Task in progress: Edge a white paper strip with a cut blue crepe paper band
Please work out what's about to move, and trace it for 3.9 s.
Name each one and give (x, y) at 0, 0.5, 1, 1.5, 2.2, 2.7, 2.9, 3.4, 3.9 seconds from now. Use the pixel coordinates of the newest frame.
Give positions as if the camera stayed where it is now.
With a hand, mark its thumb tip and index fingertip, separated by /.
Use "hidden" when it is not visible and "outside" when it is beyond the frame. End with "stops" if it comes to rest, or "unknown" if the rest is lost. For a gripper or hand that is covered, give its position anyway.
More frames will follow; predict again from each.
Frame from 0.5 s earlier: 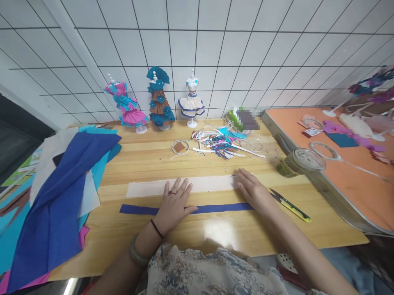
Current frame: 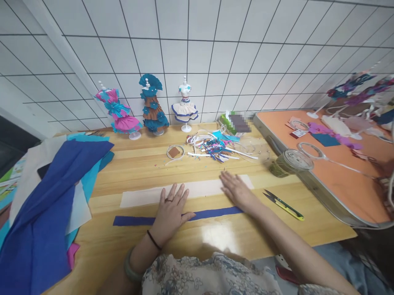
right hand: (226, 188)/(221, 176) (236, 172)/(233, 164) (237, 167)/(232, 162) (223, 189)/(218, 177) (226, 207)/(221, 192) (251, 203)/(250, 189) (273, 202)/(273, 195) (277, 194)/(275, 189) (197, 167)/(190, 162)

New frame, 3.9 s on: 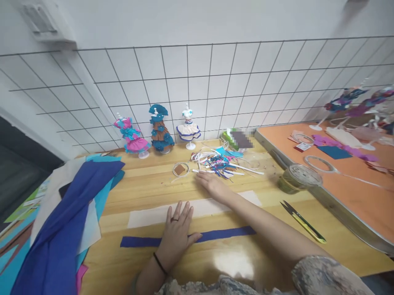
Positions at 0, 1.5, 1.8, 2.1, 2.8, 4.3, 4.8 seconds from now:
thin white tape roll: (180, 170) (195, 185) (195, 188) (192, 198) hidden hidden hidden
left hand: (200, 235)/(194, 209) (172, 210)/(168, 203) (173, 211)/(172, 212) (170, 216)/(169, 218) (132, 230)/(132, 232) (125, 229)/(121, 236) (124, 229)/(122, 235)
right hand: (201, 183)/(195, 178) (200, 202)/(194, 199) (201, 207)/(194, 204) (196, 213)/(192, 208) (156, 233)/(158, 231) (150, 228)/(152, 237) (153, 226)/(152, 233)

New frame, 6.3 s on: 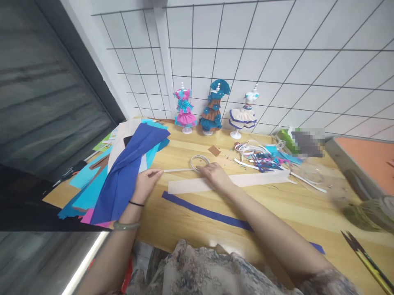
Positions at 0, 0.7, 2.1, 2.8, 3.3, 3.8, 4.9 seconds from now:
white paper strip: (236, 180) (236, 180) (266, 206) (242, 202) (237, 199) (236, 199) (230, 198)
left hand: (163, 172)/(162, 173) (164, 176)/(162, 176) (197, 216)/(196, 220) (179, 183)/(184, 177) (177, 180)/(175, 172) (175, 181)/(175, 173) (189, 203)/(185, 189)
right hand: (204, 173)/(197, 168) (226, 170)/(221, 163) (289, 209)/(283, 207) unknown

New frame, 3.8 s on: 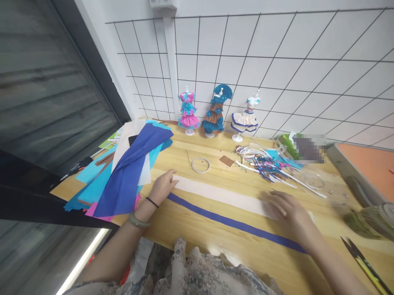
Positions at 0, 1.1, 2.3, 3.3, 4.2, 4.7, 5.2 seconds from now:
white paper strip: (235, 199) (227, 195) stops
thin white tape roll: (200, 165) (200, 165) (198, 165) (219, 176) (210, 191) (206, 202) hidden
left hand: (176, 180)/(176, 173) (189, 202)/(186, 188) (189, 201)/(189, 183) (177, 184)/(177, 182) (173, 184)/(172, 186) (173, 185)/(166, 185) (171, 185)/(169, 187)
right hand: (274, 208)/(266, 199) (207, 206)/(203, 192) (193, 170)/(196, 173) (220, 192)/(215, 189) (207, 194)/(203, 190) (199, 195)/(191, 200) (201, 192)/(195, 197)

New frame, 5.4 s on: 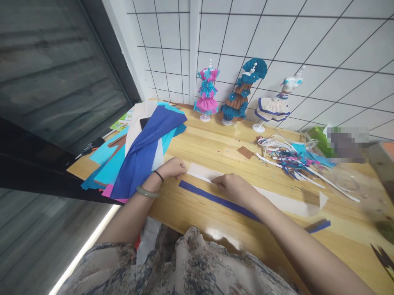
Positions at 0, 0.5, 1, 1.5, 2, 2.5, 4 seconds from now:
left hand: (184, 172)/(183, 175) (184, 172)/(183, 175) (184, 172)/(183, 175) (184, 172)/(182, 176) (183, 173)/(182, 168) (178, 167)/(179, 166) (197, 185)/(196, 174)
right hand: (219, 184)/(212, 188) (218, 184)/(212, 188) (218, 184)/(215, 190) (219, 183)/(216, 189) (217, 184)/(215, 189) (219, 185)/(216, 189) (238, 191)/(226, 185)

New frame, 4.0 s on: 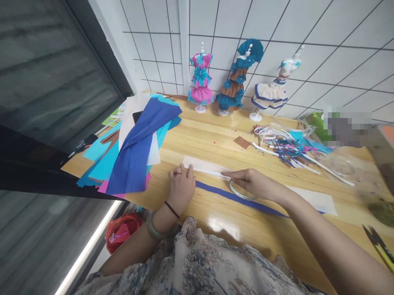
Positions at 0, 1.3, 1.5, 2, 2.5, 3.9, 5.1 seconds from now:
thin white tape roll: (242, 190) (260, 187) (260, 188) (256, 189) (282, 205) hidden (200, 152)
left hand: (193, 177)/(192, 166) (196, 180)/(191, 165) (196, 179)/(191, 165) (196, 179)/(195, 165) (196, 179)/(195, 165) (247, 180)/(250, 176) (208, 150)/(211, 151)
right hand: (234, 181)/(221, 176) (259, 183)/(239, 179) (261, 183)/(240, 178) (260, 186)/(240, 182) (271, 190)/(254, 182) (255, 176)/(240, 162) (295, 206)/(288, 194)

